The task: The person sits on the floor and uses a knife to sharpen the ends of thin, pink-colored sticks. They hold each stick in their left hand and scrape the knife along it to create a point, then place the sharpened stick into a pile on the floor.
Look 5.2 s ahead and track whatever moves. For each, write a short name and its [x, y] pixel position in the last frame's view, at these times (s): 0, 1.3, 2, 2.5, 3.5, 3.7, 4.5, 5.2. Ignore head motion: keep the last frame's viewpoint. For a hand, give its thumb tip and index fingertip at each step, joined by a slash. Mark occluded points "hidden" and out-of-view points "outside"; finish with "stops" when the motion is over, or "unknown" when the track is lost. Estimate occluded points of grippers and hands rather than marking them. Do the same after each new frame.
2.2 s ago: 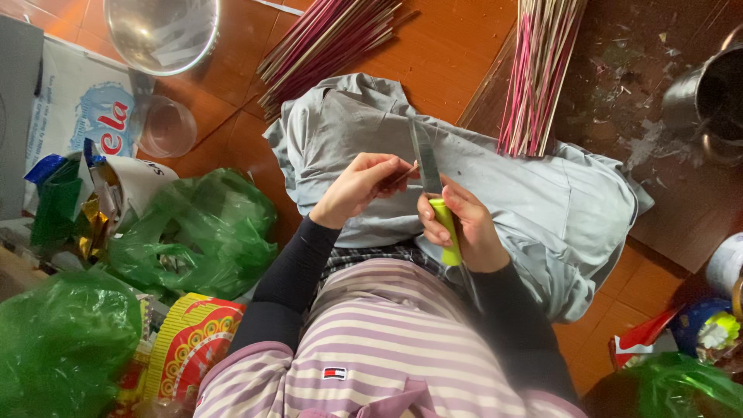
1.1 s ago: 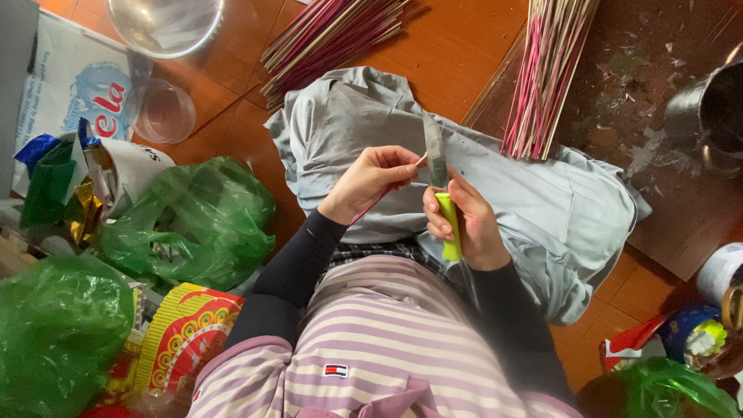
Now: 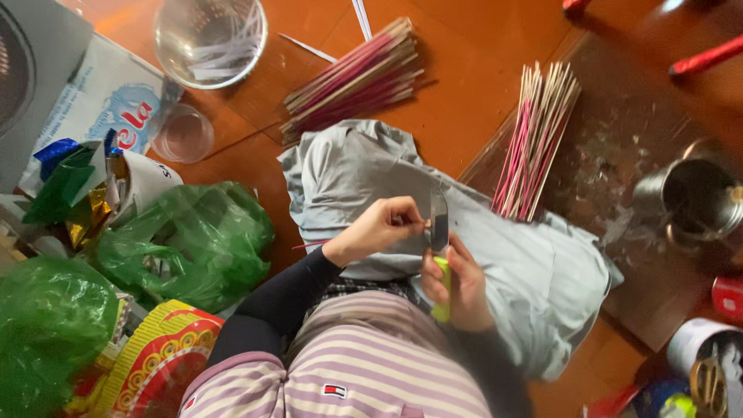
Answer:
knife with lime-green handle: [440, 252] [438, 250] [451, 250] [456, 250] [451, 250] [447, 248] [446, 250] [458, 245]
thin pink bamboo stick: [362, 236] [363, 245] [383, 241] [396, 238] [435, 241] [443, 240] [509, 242] [551, 231]
left hand: [423, 229]/[416, 230] [430, 242]/[429, 247] [437, 242]/[440, 239] [432, 243]/[439, 241] [431, 245]/[435, 241] [436, 248]/[438, 242] [438, 244]/[439, 239] [444, 242]/[455, 230]
right hand: [452, 248]/[435, 230] [449, 244]/[425, 242] [462, 248]/[442, 227] [470, 246]/[446, 222] [468, 244]/[441, 224] [461, 244]/[435, 226] [464, 246]/[442, 227] [476, 243]/[455, 226]

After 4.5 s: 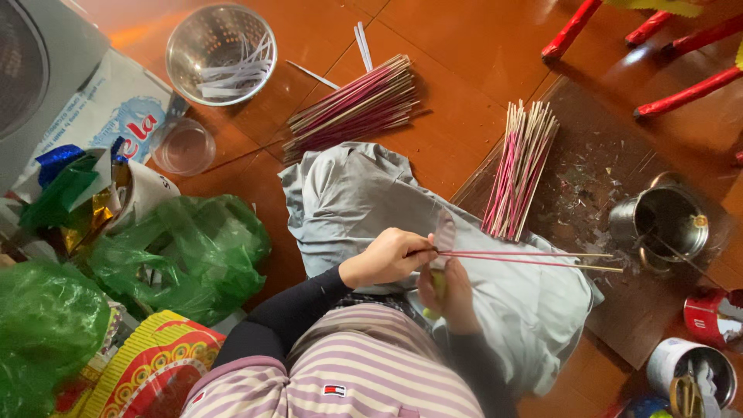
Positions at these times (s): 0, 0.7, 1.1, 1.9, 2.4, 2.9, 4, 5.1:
knife with lime-green handle: [439, 265] [451, 260] [454, 260] [461, 258] [464, 261] [459, 255] [433, 258] [520, 239]
thin pink bamboo stick: [499, 257] [538, 247] [538, 238] [563, 248] [564, 253] [580, 250] [417, 141] [538, 184]
left hand: [433, 256]/[433, 252] [439, 255]/[449, 244] [435, 253]/[442, 251] [436, 249]/[445, 245] [431, 248]/[442, 249] [430, 244]/[438, 243] [415, 189]/[422, 191] [381, 105]/[378, 92]
right hand: [456, 260]/[435, 242] [468, 258]/[448, 242] [471, 257]/[445, 234] [477, 255]/[452, 233] [483, 256]/[449, 233] [478, 252]/[447, 242] [426, 250]/[409, 243] [511, 233]/[515, 233]

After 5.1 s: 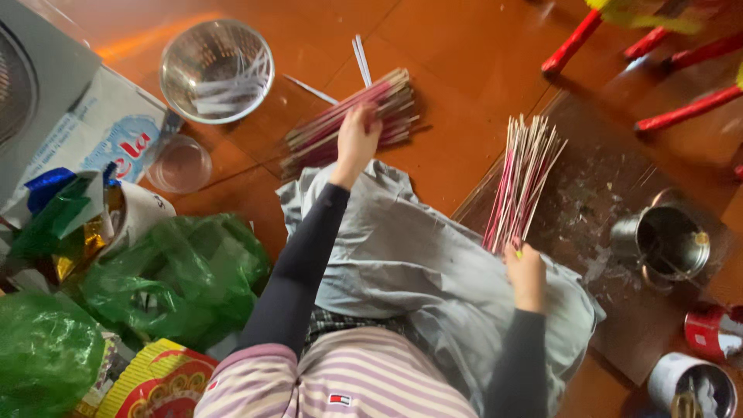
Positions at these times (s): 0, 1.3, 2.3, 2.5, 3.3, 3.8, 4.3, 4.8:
knife with lime-green handle: [518, 252] [482, 250] [478, 237] [493, 232] [466, 241] [454, 246] [457, 246] [468, 240]
thin pink bamboo stick: hidden hidden [375, 141] [375, 180] [378, 253] [357, 259] [358, 261] [371, 222]
left hand: [377, 122]/[374, 110] [381, 145]/[379, 145] [400, 143]/[407, 133] [405, 186]/[414, 178] [431, 250]/[436, 242] [429, 252]/[431, 249] [429, 254]/[428, 251] [399, 194]/[405, 189]
right hand: [508, 247]/[513, 246] [472, 250]/[476, 251] [472, 240]/[470, 241] [480, 229]/[471, 221] [448, 242]/[445, 247] [441, 246]/[439, 253] [444, 249]/[442, 256] [470, 235]/[455, 234]

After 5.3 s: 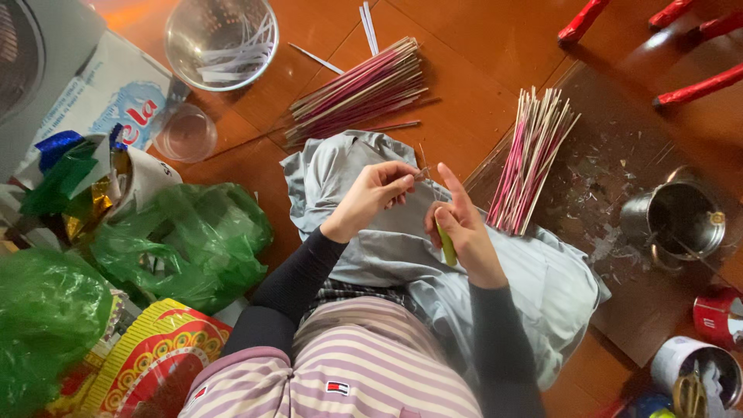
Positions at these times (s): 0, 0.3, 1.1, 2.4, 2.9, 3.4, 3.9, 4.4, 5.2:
knife with lime-green handle: [438, 209] [436, 202] [432, 212] [407, 267] [442, 222] [450, 203] [442, 204] [442, 206] [448, 201]
thin pink bamboo stick: [377, 204] [379, 198] [355, 200] [328, 197] [338, 194] [357, 203] [374, 202] [376, 206] [386, 227]
left hand: [411, 179]/[420, 178] [410, 181]/[418, 177] [400, 181]/[406, 176] [378, 161]/[384, 157] [392, 173]/[400, 168] [403, 178]/[412, 175] [411, 188]/[421, 179] stops
right hand: [440, 210]/[441, 171] [439, 199]/[432, 171] [436, 204]/[423, 190] [397, 281]/[386, 269] [433, 233]/[422, 205] [459, 204]/[442, 176] [455, 205]/[435, 181] [458, 204]/[436, 183] [464, 196]/[443, 177]

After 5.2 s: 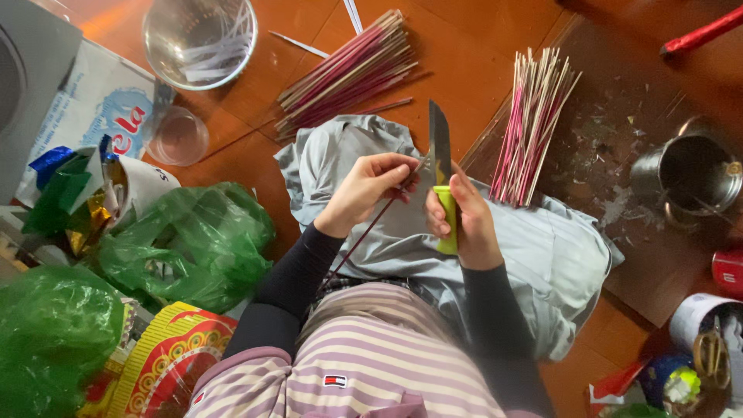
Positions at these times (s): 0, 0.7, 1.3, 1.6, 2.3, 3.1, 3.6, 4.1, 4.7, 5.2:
knife with lime-green handle: [442, 182] [491, 178] [498, 179] [475, 190] [451, 242] [443, 257] [438, 259] [436, 255] [434, 266] [430, 261]
thin pink bamboo stick: [381, 215] [415, 229] [419, 233] [402, 227] [383, 227] [350, 222] [341, 231] stops
left hand: [404, 169]/[418, 164] [440, 198]/[450, 200] [441, 201]/[455, 210] [433, 193]/[442, 201] [424, 212]/[431, 214] [420, 230]/[417, 234] [415, 235]/[410, 239] [413, 232]/[413, 235] [415, 243]/[414, 251] [419, 244]/[416, 245]
right hand: [458, 176]/[436, 158] [469, 182]/[469, 183] [474, 183]/[475, 188] [486, 190]/[457, 177] [467, 236]/[436, 231] [459, 250]/[432, 233] [452, 247]/[428, 237] [448, 243]/[427, 238] [446, 254]/[421, 259] [444, 251]/[425, 265]

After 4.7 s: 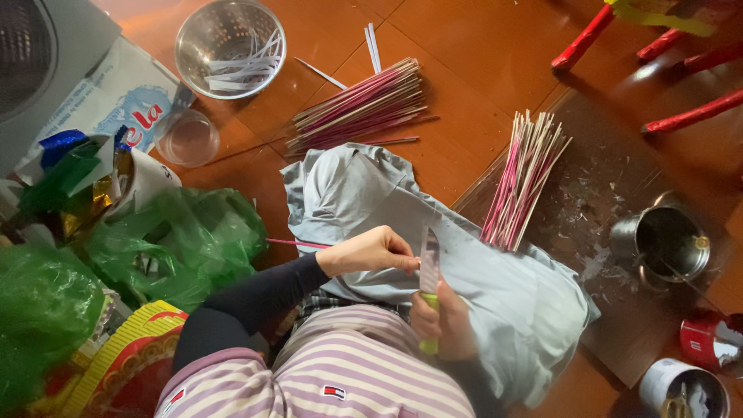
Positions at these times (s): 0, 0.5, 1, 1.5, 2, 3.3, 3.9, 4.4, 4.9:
knife with lime-green handle: [430, 289] [426, 284] [429, 278] [437, 279] [441, 279] [446, 279] [455, 274] stops
thin pink bamboo stick: [345, 250] [343, 248] [356, 250] [362, 253] [369, 262] [401, 256] [414, 254] [416, 256] [427, 257]
left hand: [415, 264]/[412, 272] [417, 266]/[414, 267] [426, 264]/[427, 266] [423, 262]/[426, 268] [429, 262]/[432, 265] [438, 262]/[440, 262] stops
right hand: [442, 279]/[418, 282] [441, 276]/[421, 287] [439, 280]/[423, 266] [448, 275]/[429, 255] [454, 274]/[434, 253] [459, 272]/[436, 249] [472, 270]/[444, 247] [459, 271]/[440, 248] [464, 270]/[445, 251]

